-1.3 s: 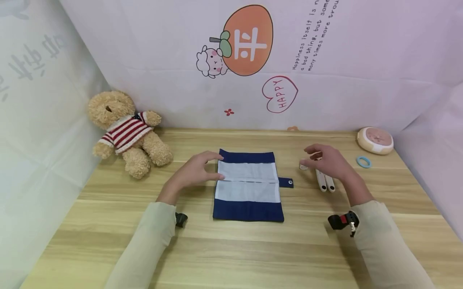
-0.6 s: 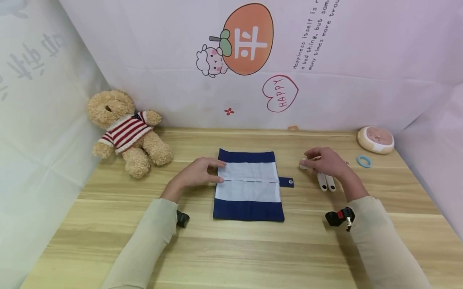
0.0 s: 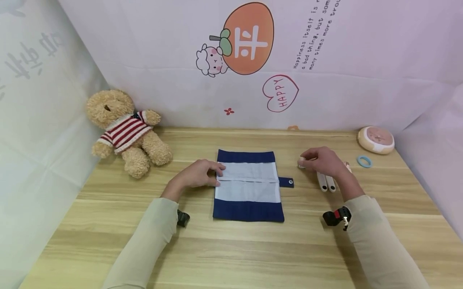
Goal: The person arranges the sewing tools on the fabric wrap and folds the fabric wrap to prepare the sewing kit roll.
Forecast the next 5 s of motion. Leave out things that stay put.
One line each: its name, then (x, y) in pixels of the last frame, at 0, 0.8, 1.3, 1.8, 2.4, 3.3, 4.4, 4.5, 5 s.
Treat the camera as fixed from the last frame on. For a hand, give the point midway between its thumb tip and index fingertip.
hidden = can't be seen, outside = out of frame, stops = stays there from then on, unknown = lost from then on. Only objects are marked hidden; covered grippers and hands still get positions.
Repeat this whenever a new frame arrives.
small metal thimble: (301, 163) (298, 161) (290, 158) (277, 155) (264, 155) (248, 157) (233, 166) (233, 166) (229, 170)
right hand: (304, 160) (303, 158) (295, 156) (281, 154) (268, 154) (251, 155) (237, 165) stops

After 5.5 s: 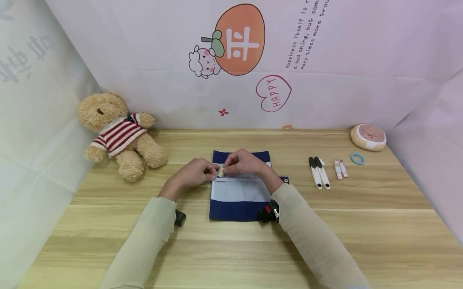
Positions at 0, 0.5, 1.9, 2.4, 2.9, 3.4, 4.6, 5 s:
left hand: (219, 178) (219, 177) (220, 178) (220, 178) (224, 175) (229, 173) (236, 181) (234, 182)
right hand: (228, 170) (227, 172) (226, 175) (226, 173) (247, 162) (276, 160) (313, 157) (317, 159)

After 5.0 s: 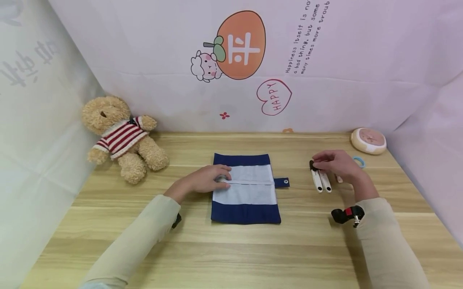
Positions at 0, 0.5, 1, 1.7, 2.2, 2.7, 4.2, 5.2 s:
white thread snips with black cap: (316, 177) (315, 176) (313, 172) (312, 168) (302, 162) (286, 162) (255, 160) (238, 163)
right hand: (317, 161) (314, 163) (311, 165) (311, 160) (303, 149) (289, 148) (259, 146) (242, 150)

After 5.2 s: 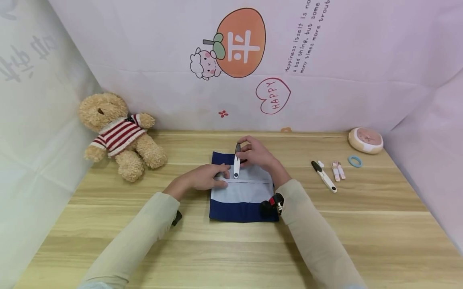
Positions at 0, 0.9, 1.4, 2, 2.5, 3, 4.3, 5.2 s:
white thread snips with black cap: (237, 161) (232, 163) (233, 170) (233, 174) (233, 177) (233, 181) stops
left hand: (232, 183) (232, 183) (233, 183) (232, 183) (233, 183) (233, 183) (238, 177) (244, 177)
right hand: (241, 148) (237, 151) (236, 158) (236, 162) (237, 166) (237, 168) (253, 163) (304, 155)

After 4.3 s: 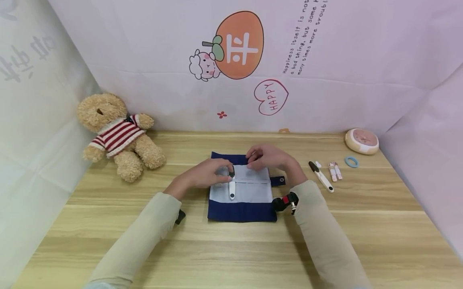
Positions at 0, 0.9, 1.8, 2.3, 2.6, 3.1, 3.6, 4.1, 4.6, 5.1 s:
white thread snips with black cap: (321, 177) (321, 177) (322, 177) (318, 177) (317, 176) (312, 174) (304, 170) (296, 166) (286, 161) (276, 160)
left hand: (237, 177) (242, 177) (241, 181) (240, 181) (241, 184) stops
right hand: (251, 163) (302, 156) (318, 162) (315, 169) (313, 168) (310, 162) (305, 158) (298, 155) (291, 148) (280, 147)

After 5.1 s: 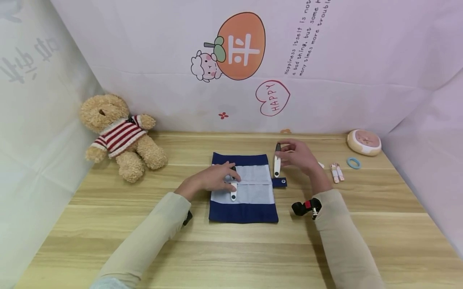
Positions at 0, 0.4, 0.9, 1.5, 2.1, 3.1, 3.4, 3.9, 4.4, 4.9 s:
white thread snips with black cap: (277, 161) (268, 160) (260, 160) (251, 160) (245, 163) (244, 170) (245, 172) (244, 177) (244, 181) (244, 184)
right hand: (281, 148) (273, 147) (266, 147) (257, 147) (251, 150) (250, 159) (249, 160) (248, 166) (248, 171) (248, 172)

